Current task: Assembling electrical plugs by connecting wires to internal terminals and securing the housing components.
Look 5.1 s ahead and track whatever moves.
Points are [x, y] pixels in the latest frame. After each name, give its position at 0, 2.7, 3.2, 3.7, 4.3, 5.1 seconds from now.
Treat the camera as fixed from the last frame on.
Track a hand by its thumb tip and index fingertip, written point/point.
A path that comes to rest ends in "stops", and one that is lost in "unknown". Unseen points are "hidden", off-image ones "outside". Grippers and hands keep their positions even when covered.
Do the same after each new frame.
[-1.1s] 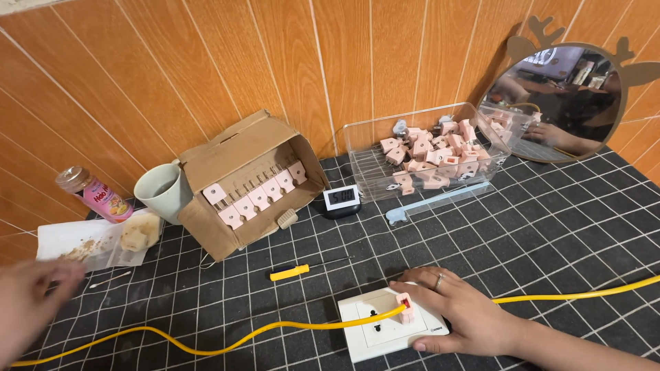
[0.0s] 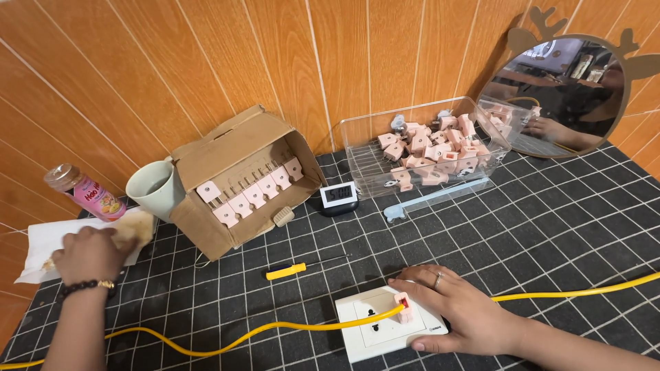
right hand: [412, 345]/[391, 283] [412, 342]/[394, 282] [415, 341]/[399, 270] [413, 343]/[399, 264] [412, 344]/[392, 284] [414, 344]/[403, 260]

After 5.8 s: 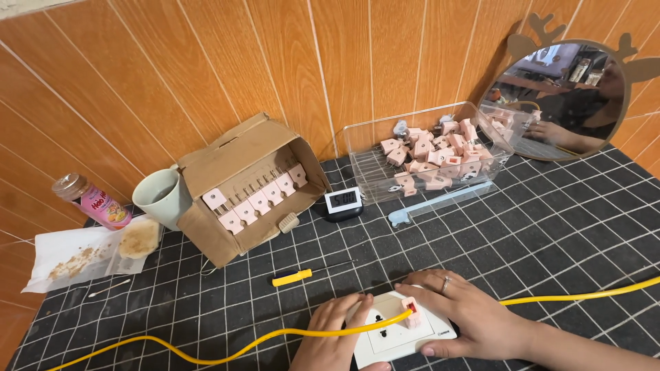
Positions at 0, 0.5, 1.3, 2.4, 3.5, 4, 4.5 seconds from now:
right hand: [421, 350]/[398, 287] [419, 350]/[401, 271] [419, 349]/[397, 286] [418, 350]/[396, 287] [420, 352]/[404, 270] [420, 351]/[398, 279] [421, 351]/[397, 286]

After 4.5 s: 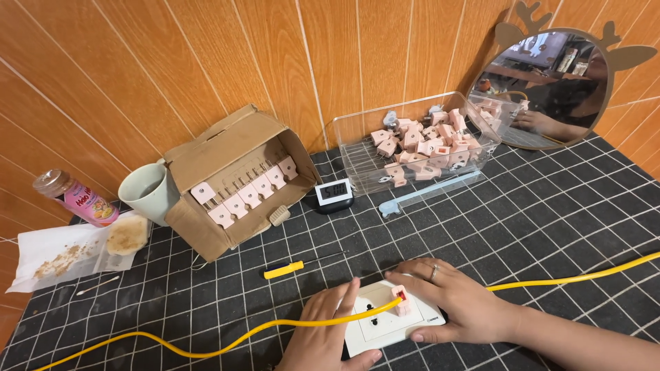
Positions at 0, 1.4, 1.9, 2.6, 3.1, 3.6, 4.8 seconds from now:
white power strip: [389, 316] [389, 316] [389, 316] [389, 316] [388, 317] [381, 329] [563, 225]
pink plug housing: [400, 301] [400, 301] [400, 301] [400, 301] [400, 301] [393, 353] [379, 302]
yellow plug cable: [206, 356] [206, 356] [206, 356] [206, 356] [206, 356] [129, 344] [195, 362]
left hand: [379, 352]/[360, 278] [379, 350]/[368, 290] [382, 352]/[368, 289] [383, 350]/[354, 279] [379, 352]/[366, 290] [417, 354]/[398, 325] outside/[389, 310]
right hand: [411, 337]/[388, 276] [411, 337]/[386, 279] [410, 337]/[387, 278] [410, 338]/[387, 278] [410, 338]/[388, 276] [417, 354]/[394, 316] [419, 288]/[406, 320]

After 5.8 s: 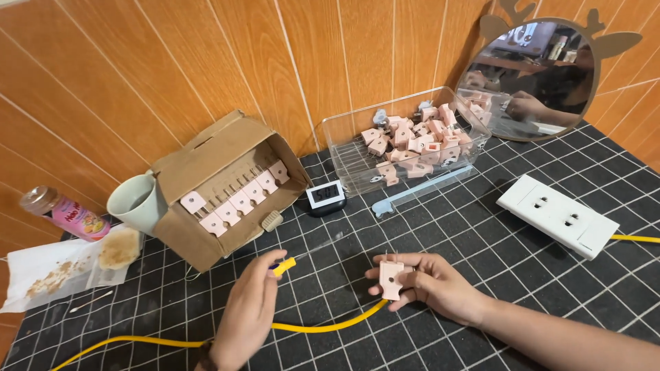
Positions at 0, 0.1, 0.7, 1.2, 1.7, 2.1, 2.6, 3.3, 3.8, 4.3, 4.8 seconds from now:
pink plug housing: [391, 279] [389, 280] [388, 278] [384, 273] [386, 275] [386, 269] [386, 270] [384, 270] [389, 269] [388, 265] [385, 271]
yellow plug cable: [196, 344] [201, 342] [208, 333] [208, 334] [206, 335] [205, 338] [206, 334] [207, 332] [206, 337] [204, 334] [204, 330]
yellow-handled screwdriver: [288, 264] [292, 274] [328, 310] [328, 302] [323, 295] [324, 295] [331, 306] [332, 306] [327, 298] [331, 309] [332, 314]
left hand: [273, 275]/[284, 252] [290, 288]/[295, 264] [324, 321]/[338, 295] [319, 317]/[339, 299] [318, 302]/[332, 290] [319, 303]/[332, 288] [333, 316]/[336, 300] [332, 322]/[341, 301] [326, 309]/[336, 291] [338, 322]/[335, 299] [336, 317]/[341, 299]
right hand: [397, 279]/[371, 261] [395, 279]/[369, 260] [395, 277]/[369, 256] [391, 277]/[370, 255] [391, 284]/[376, 259] [394, 270]/[373, 250] [396, 264]/[372, 251] [391, 272]/[372, 249] [394, 273]/[380, 250] [396, 263]/[373, 246] [394, 274]/[372, 251]

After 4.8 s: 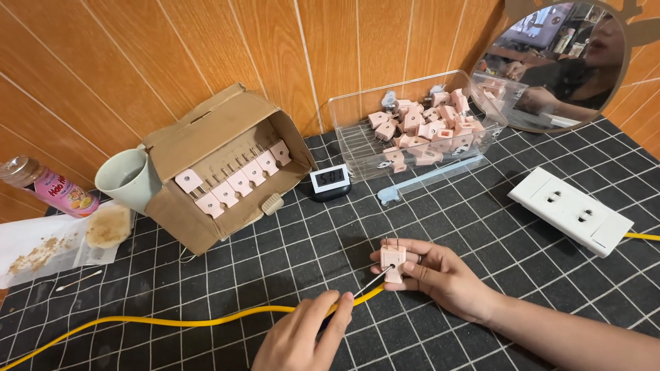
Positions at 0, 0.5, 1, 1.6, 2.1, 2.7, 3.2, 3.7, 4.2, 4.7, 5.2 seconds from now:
yellow-handled screwdriver: [339, 308] [336, 306] [326, 295] [327, 290] [323, 289] [322, 293] [326, 292] [326, 298] [331, 298] [327, 293] [326, 295]
left hand: [342, 311]/[349, 293] [345, 316]/[344, 294] [333, 300]/[334, 276] [323, 296]/[338, 286] [320, 292]/[330, 282] [328, 298]/[334, 279] [326, 296]/[338, 285] [321, 293]/[328, 286] [337, 303]/[339, 287] [332, 294]/[338, 287] [321, 290]/[331, 293]
right hand: [403, 268]/[380, 243] [400, 271]/[380, 245] [398, 280]/[385, 249] [399, 279]/[388, 250] [396, 284]/[386, 255] [399, 279]/[387, 250] [398, 279]/[386, 253] [397, 283]/[385, 254] [400, 272]/[389, 245] [400, 275]/[390, 245] [396, 282]/[386, 251]

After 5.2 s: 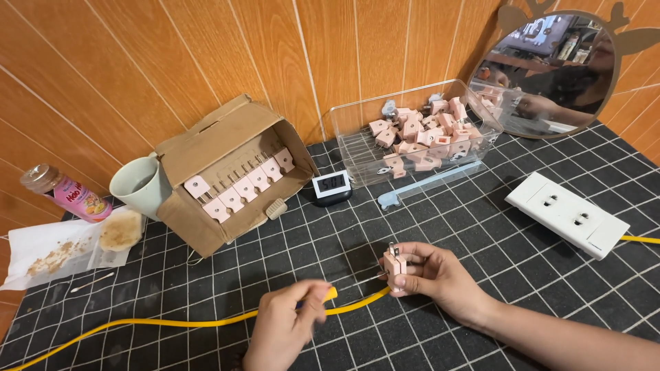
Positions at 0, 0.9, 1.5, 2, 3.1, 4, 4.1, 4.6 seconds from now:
pink plug housing: [395, 272] [396, 276] [412, 266] [404, 264] [412, 244] [443, 220] stops
pink plug cover half: hidden hidden [397, 270] [361, 270] [354, 273] [410, 208] stops
yellow plug cable: [206, 324] [207, 323] [206, 324] [207, 323] [209, 324] [219, 333] [221, 335] [215, 330]
yellow-handled screwdriver: [327, 295] [321, 295] [327, 302] [324, 287] [336, 342] [347, 354] [347, 358] [333, 299]
left hand: [322, 290]/[332, 293] [328, 293]/[332, 290] [337, 309]/[333, 292] [324, 295]/[333, 270] [350, 315]/[340, 313] [357, 324]/[349, 328] [358, 328]/[353, 330] [335, 306]/[336, 288]
right hand: [395, 283]/[386, 253] [394, 290]/[386, 260] [396, 273]/[404, 255] [402, 259]/[384, 244] [384, 349]/[351, 302] [404, 275]/[393, 262] [399, 279]/[395, 275] [403, 267]/[398, 264]

